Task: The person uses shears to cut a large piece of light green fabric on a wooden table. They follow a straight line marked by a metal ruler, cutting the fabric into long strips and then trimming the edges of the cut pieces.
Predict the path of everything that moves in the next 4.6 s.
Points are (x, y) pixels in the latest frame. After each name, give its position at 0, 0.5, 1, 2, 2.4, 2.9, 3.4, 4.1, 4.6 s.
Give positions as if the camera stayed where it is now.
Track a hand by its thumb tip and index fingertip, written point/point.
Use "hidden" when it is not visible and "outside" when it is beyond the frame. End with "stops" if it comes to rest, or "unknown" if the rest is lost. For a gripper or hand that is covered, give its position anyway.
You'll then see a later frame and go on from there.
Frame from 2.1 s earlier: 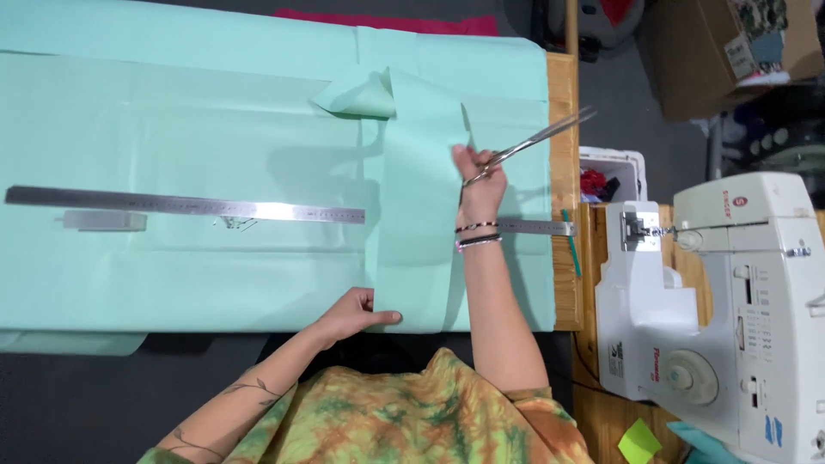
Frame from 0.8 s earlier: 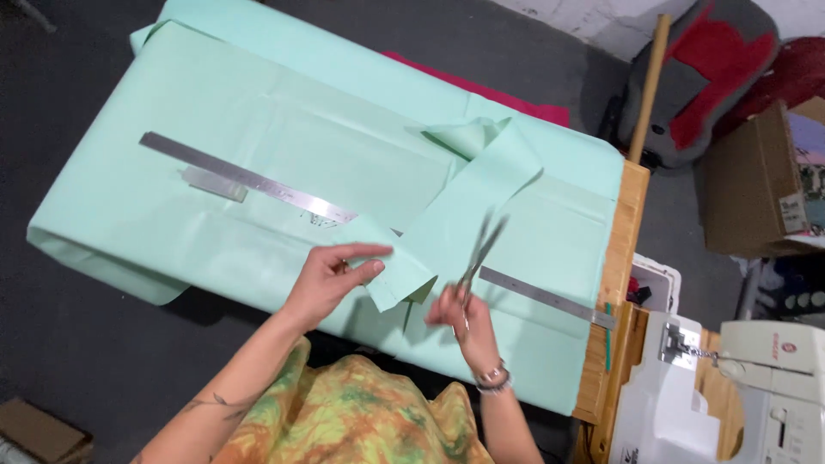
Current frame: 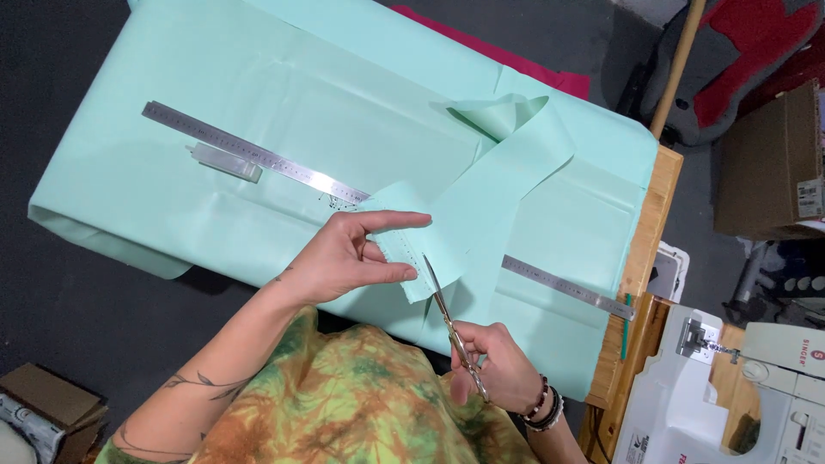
metal scissors: (449, 320) (448, 313) (447, 312) (438, 316) (427, 319) (406, 319) (386, 339) (371, 352) (369, 350)
long mint green fabric strip: (503, 178) (505, 178) (505, 177) (503, 176) (504, 175) (505, 174) (494, 178) (482, 180) (481, 179)
left hand: (415, 275)/(430, 222) (417, 269)/(432, 218) (417, 270)/(435, 218) (409, 278)/(426, 223) (403, 294)/(425, 237) (378, 293)/(401, 234) (319, 269)/(351, 247) (303, 303)/(346, 277) (304, 295)/(343, 276)
right hand: (433, 388)/(463, 369) (485, 372)/(462, 371) (478, 364)/(472, 371) (444, 371)/(466, 380) (451, 374)/(440, 377) (386, 368)/(402, 382) (376, 384)/(397, 402) (347, 407)/(386, 402) (349, 403)/(382, 401)

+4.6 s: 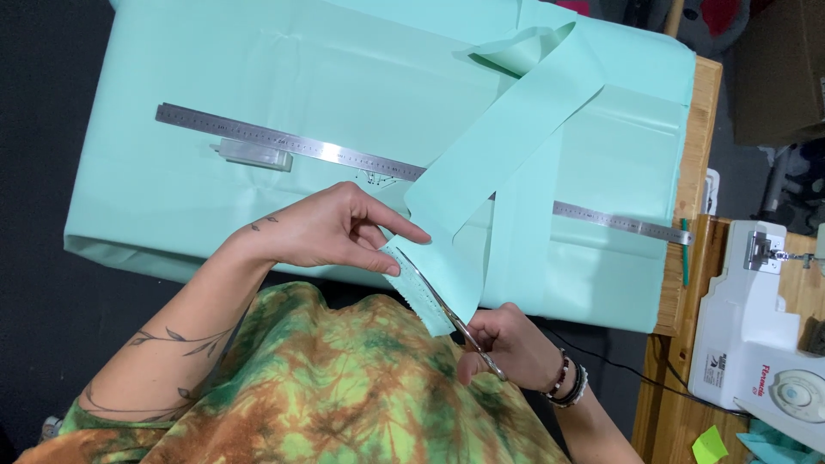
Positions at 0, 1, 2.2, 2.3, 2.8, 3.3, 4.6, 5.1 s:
metal scissors: (455, 320) (452, 311) (445, 301) (459, 284) (512, 256) (596, 204) (673, 234) (723, 192)
long mint green fabric strip: (518, 126) (519, 127) (516, 127) (512, 130) (512, 130) (512, 130) (537, 153) (537, 161)
small mint fabric offcut: hidden hidden (411, 277) (396, 260) (362, 187) hidden hidden hidden
left hand: (398, 273)/(430, 247) (394, 260)/(427, 233) (398, 260)/(431, 227) (382, 259)/(417, 226) (353, 195)/(359, 170) (488, 245)/(471, 234) (600, 227)/(591, 224) (592, 290)/(561, 245)
right hand: (448, 374)/(481, 367) (445, 355)/(485, 349) (439, 347)/(460, 356) (459, 336)/(475, 344) (485, 271)/(488, 295) (547, 218)/(557, 226) (609, 240)/(644, 237) (685, 164)/(692, 186)

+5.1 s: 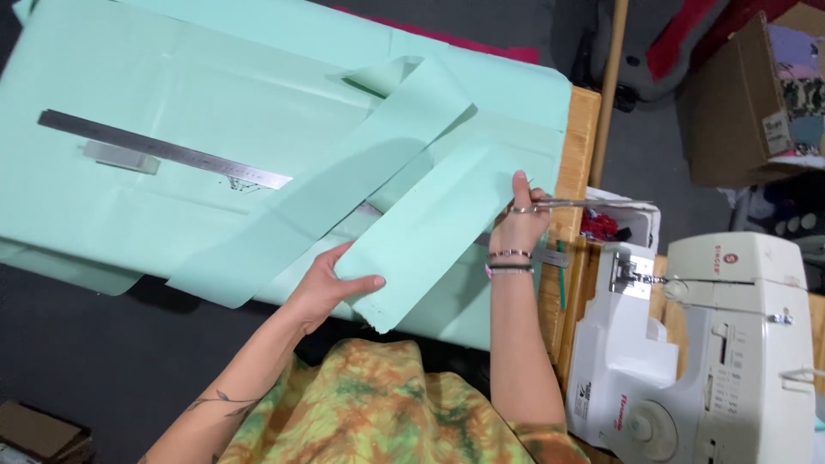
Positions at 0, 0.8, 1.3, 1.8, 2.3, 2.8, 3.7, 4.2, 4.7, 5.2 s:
metal scissors: (557, 204) (443, 346) (417, 333) (413, 332) (412, 333) (415, 339) (406, 346) (400, 349) stops
long mint green fabric strip: (406, 174) (398, 169) (389, 165) (385, 157) stops
left hand: (390, 287)/(381, 245) (386, 282)/(390, 218) (375, 287)/(383, 222) (373, 287)/(380, 222) (372, 289)/(380, 223) (374, 294)/(383, 226) (350, 292)/(370, 243) (350, 311)/(378, 257) stops
right hand: (521, 176)/(531, 197) (464, 400)/(449, 386) (411, 401)/(434, 378) (412, 395)/(431, 377) (402, 384)/(433, 380) (412, 390)/(434, 391) (407, 409)/(432, 400) (399, 398)/(418, 395) (386, 402)/(420, 394) (386, 398)/(418, 399)

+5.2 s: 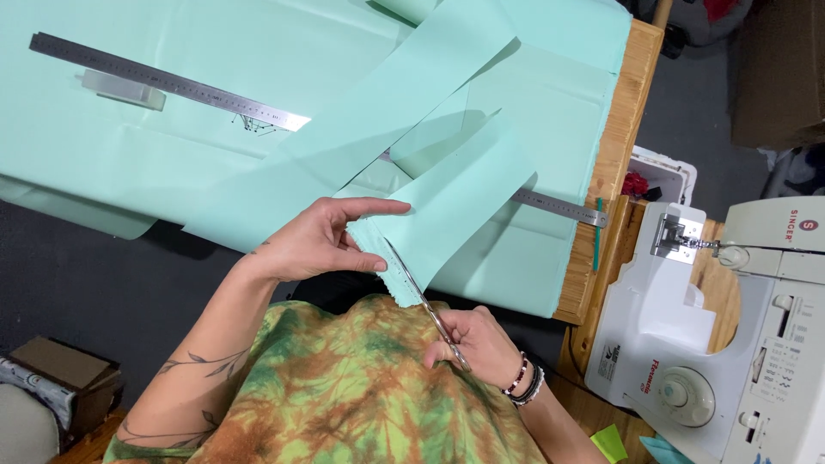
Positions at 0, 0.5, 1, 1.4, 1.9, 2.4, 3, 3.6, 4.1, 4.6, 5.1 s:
metal scissors: (427, 305) (421, 313) (414, 304) (416, 303) (415, 304) (411, 303) (510, 245) stops
long mint green fabric strip: (415, 98) (415, 98) (412, 99) (413, 99) (413, 99) (410, 98) (407, 93) (407, 93) (407, 93) (407, 93) (399, 106)
small mint fabric offcut: hidden hidden hidden hidden hidden (380, 289) (343, 277) (439, 236) (685, 154) hidden hidden
left hand: (385, 268)/(411, 212) (371, 254)/(395, 216) (370, 270)/(401, 224) (373, 270)/(407, 225) (374, 275)/(407, 229) (374, 279)/(407, 234) (322, 256)/(350, 213) (420, 243)/(424, 218) (317, 213)/(308, 188) (240, 232)/(226, 246) (211, 236)/(198, 231)
right hand: (414, 356)/(448, 358) (414, 361)/(438, 367) (406, 361)/(444, 349) (406, 359)/(448, 349) (414, 355)/(429, 363) (406, 354)/(438, 357) (486, 267)/(503, 283) (440, 250)/(454, 218) (655, 161)/(649, 171) (398, 291)/(376, 251) (444, 200)/(448, 220)

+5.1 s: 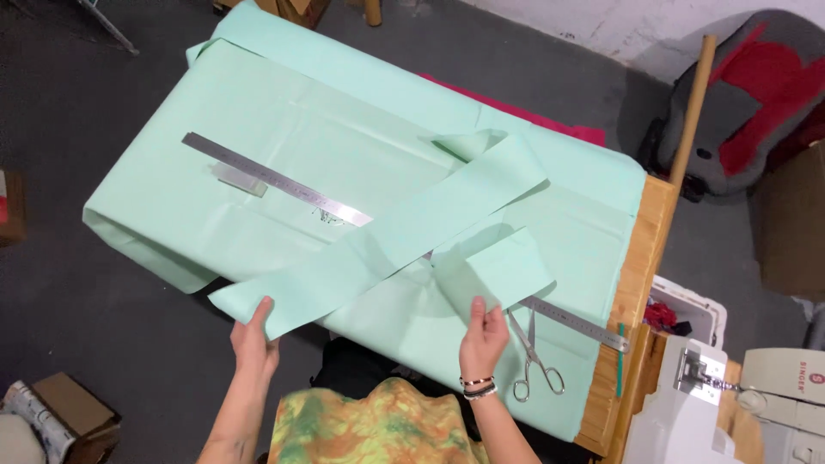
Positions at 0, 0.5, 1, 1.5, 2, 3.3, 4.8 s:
long mint green fabric strip: (445, 217) (442, 232) (494, 214) (630, 200) (757, 443) outside (729, 297)
left hand: (271, 301)/(259, 295) (361, 252)/(309, 209) (510, 358)/(495, 245) (496, 188)/(646, 240) (567, 298)/(583, 328) outside unknown
right hand: (475, 301)/(477, 319) (456, 367)/(449, 356) (544, 275)/(548, 262) outside unknown

